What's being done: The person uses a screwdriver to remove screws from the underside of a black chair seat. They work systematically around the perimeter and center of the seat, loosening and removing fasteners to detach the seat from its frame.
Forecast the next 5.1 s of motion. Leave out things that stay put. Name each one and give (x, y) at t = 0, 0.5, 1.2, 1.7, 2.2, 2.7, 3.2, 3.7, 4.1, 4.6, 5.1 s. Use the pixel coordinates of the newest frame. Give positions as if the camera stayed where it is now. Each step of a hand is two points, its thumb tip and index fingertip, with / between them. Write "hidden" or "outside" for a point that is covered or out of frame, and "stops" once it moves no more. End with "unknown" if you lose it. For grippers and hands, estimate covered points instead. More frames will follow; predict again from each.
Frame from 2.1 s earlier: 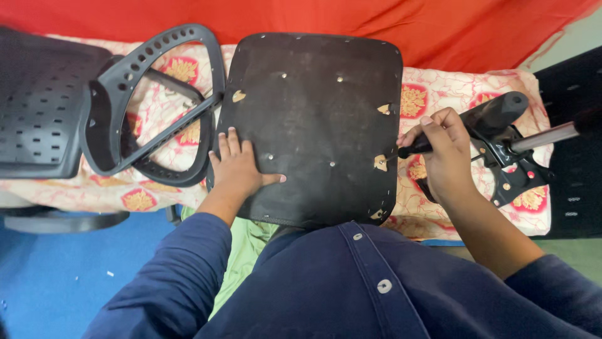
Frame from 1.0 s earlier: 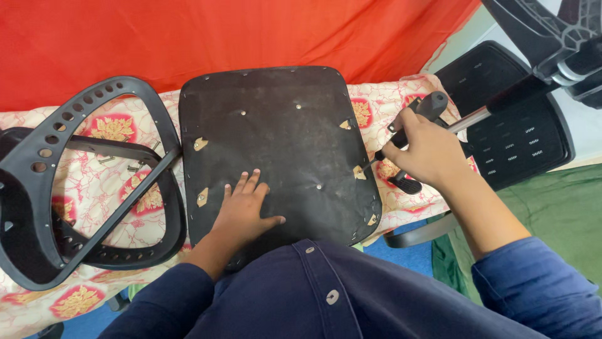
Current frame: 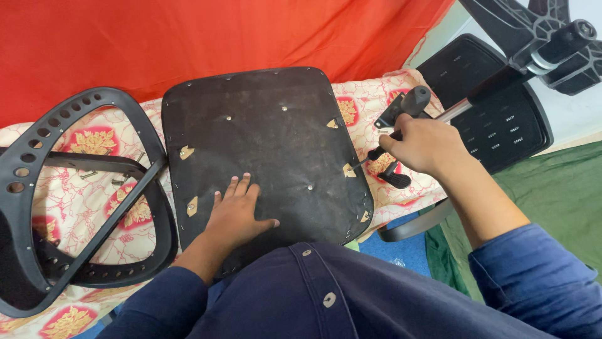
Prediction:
right hand: (384, 140)/(402, 140) (378, 130)/(391, 136) (376, 138)/(382, 131) (378, 137)/(382, 133) (377, 131)/(381, 129) (376, 130)/(379, 123) (367, 135)/(380, 131) (375, 129)/(384, 125) (375, 146)/(384, 133) (376, 146)/(385, 138) (375, 148)/(386, 127)

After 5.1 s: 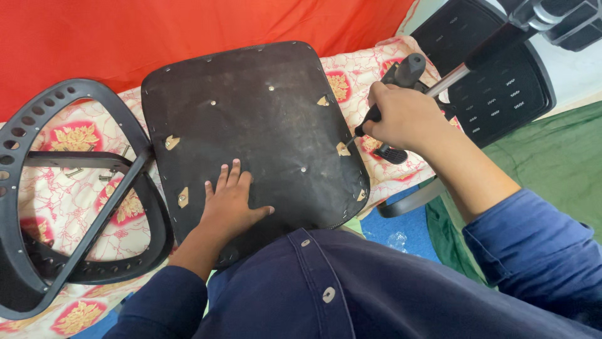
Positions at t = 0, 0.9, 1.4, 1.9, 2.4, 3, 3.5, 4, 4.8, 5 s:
black-handled screwdriver: (367, 123) (371, 126) (368, 124) (373, 123) (368, 126) (369, 126) (372, 123) (378, 128) (368, 126) (370, 126)
right hand: (367, 127)/(378, 104) (370, 113)/(374, 109) (375, 126)/(380, 111) (375, 126)/(382, 114) (362, 113)/(378, 114) (365, 115)/(377, 111) (379, 130)/(381, 115) (382, 131)/(398, 110) (370, 131)/(382, 116) (374, 132)/(385, 113)

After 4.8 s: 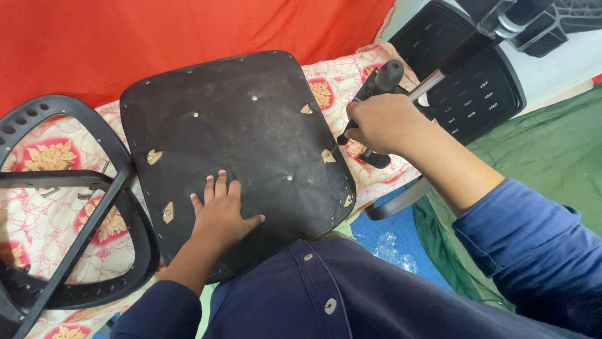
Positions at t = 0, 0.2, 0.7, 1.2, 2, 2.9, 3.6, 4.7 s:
right hand: (351, 137)/(362, 122) (355, 138)/(365, 119) (366, 136)/(362, 122) (356, 137)/(369, 119) (345, 136)/(364, 129) (352, 149)/(368, 134) (367, 142)/(370, 122) (366, 137)/(368, 108)

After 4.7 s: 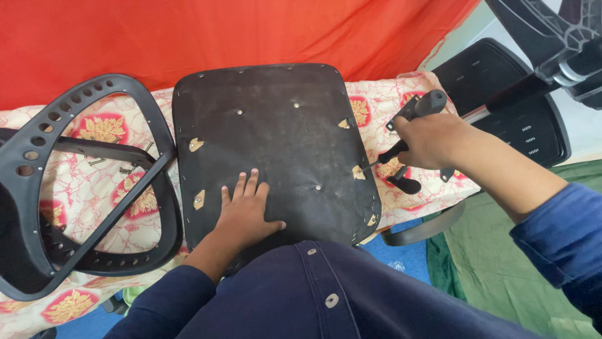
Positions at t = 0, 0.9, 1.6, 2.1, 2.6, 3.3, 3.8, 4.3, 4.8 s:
black-handled screwdriver: (391, 153) (390, 150) (390, 156) (389, 155) (389, 148) (386, 150) (390, 159) (389, 167) (398, 163)
right hand: (402, 160)/(407, 133) (385, 147)/(400, 144) (395, 167)/(402, 156) (387, 152)/(406, 155) (391, 153)/(402, 141) (387, 158)/(400, 149) (385, 157)/(407, 154) (383, 167)/(400, 166) (396, 159)/(407, 154)

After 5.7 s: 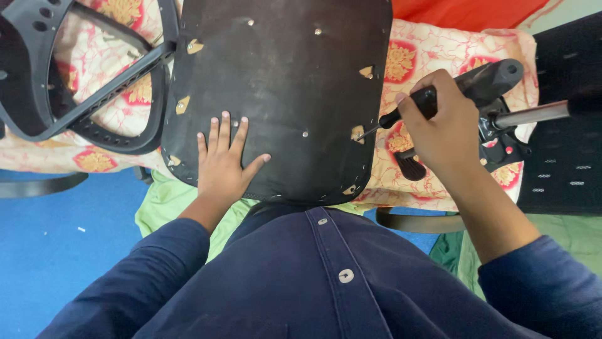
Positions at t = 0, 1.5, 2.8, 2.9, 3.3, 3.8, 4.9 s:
black chair seat: (275, 85) (268, 82) (275, 85) (278, 84) (280, 85) (284, 87) (286, 97)
black-handled screwdriver: (396, 115) (360, 138) (441, 95) (446, 87) (449, 64) (454, 71) (405, 192)
left hand: (268, 158)/(244, 118) (194, 128)/(160, 100) (193, 145)/(214, 146) (201, 150)/(219, 143) (213, 167)/(228, 156) (229, 155)/(229, 154) (191, 77)/(202, 83)
right hand: (401, 98)/(419, 95) (356, 153)/(371, 149) (420, 109)/(422, 121) (426, 103)/(427, 113) (431, 81)/(433, 91) (426, 92)/(433, 98) (375, 172)/(386, 167)

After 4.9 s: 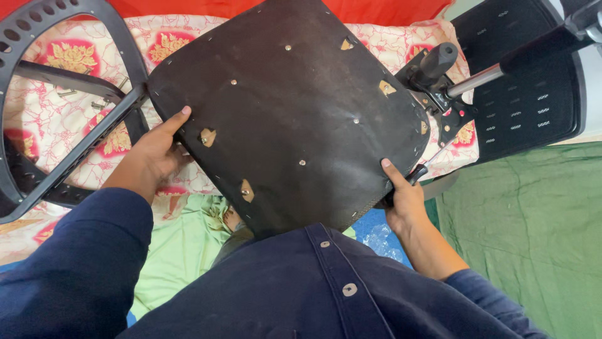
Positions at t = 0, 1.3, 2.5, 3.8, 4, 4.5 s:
black chair seat: (292, 111) (288, 112) (275, 96) stops
black-handled screwdriver: (415, 175) (438, 74) (370, 103) (350, 105) stops
left hand: (187, 110)/(194, 114) (108, 176)/(167, 164) (211, 158)/(188, 183) (222, 143)/(219, 163) (221, 145)/(218, 163) (219, 143)/(215, 159)
right hand: (386, 163)/(389, 158) (407, 85)/(418, 87) (378, 115)/(383, 104) (357, 113)/(358, 102) (351, 108)/(357, 98) (358, 113)/(354, 91)

